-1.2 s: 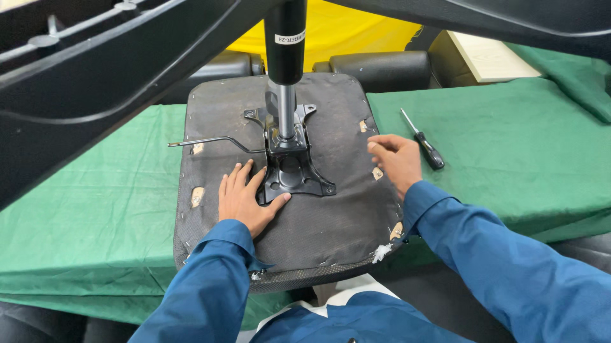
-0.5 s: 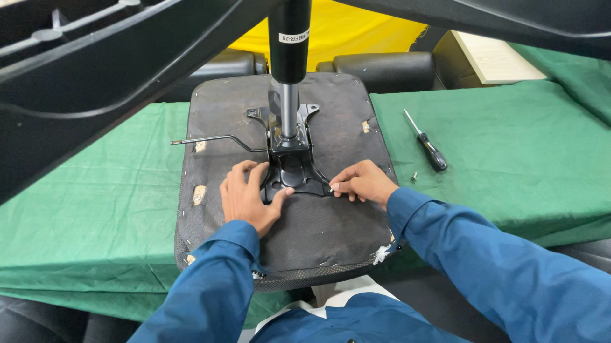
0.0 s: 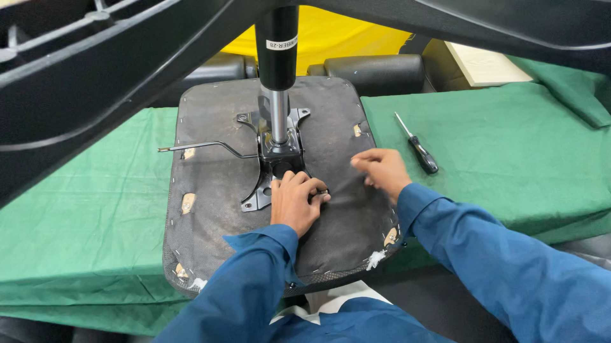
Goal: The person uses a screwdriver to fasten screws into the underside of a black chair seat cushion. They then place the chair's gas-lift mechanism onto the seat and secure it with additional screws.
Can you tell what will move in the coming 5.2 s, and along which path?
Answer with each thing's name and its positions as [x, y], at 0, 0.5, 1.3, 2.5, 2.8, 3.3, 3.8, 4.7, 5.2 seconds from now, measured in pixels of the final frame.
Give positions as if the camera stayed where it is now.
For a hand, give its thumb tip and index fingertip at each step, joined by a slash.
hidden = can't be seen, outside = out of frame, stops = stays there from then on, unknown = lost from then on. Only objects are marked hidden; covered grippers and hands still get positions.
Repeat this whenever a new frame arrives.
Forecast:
black-handled screwdriver: [417, 146] [417, 146] [364, 150] [349, 173] [345, 175] [343, 175] [343, 171] [344, 167] [342, 163]
right hand: [357, 164]/[355, 162] [415, 169]/[429, 158] [388, 116]/[392, 104] [348, 151]/[353, 131] [342, 158]/[347, 136] [340, 162]/[343, 142] [346, 158]/[345, 123] [353, 151]/[342, 123] [349, 149]/[341, 121]

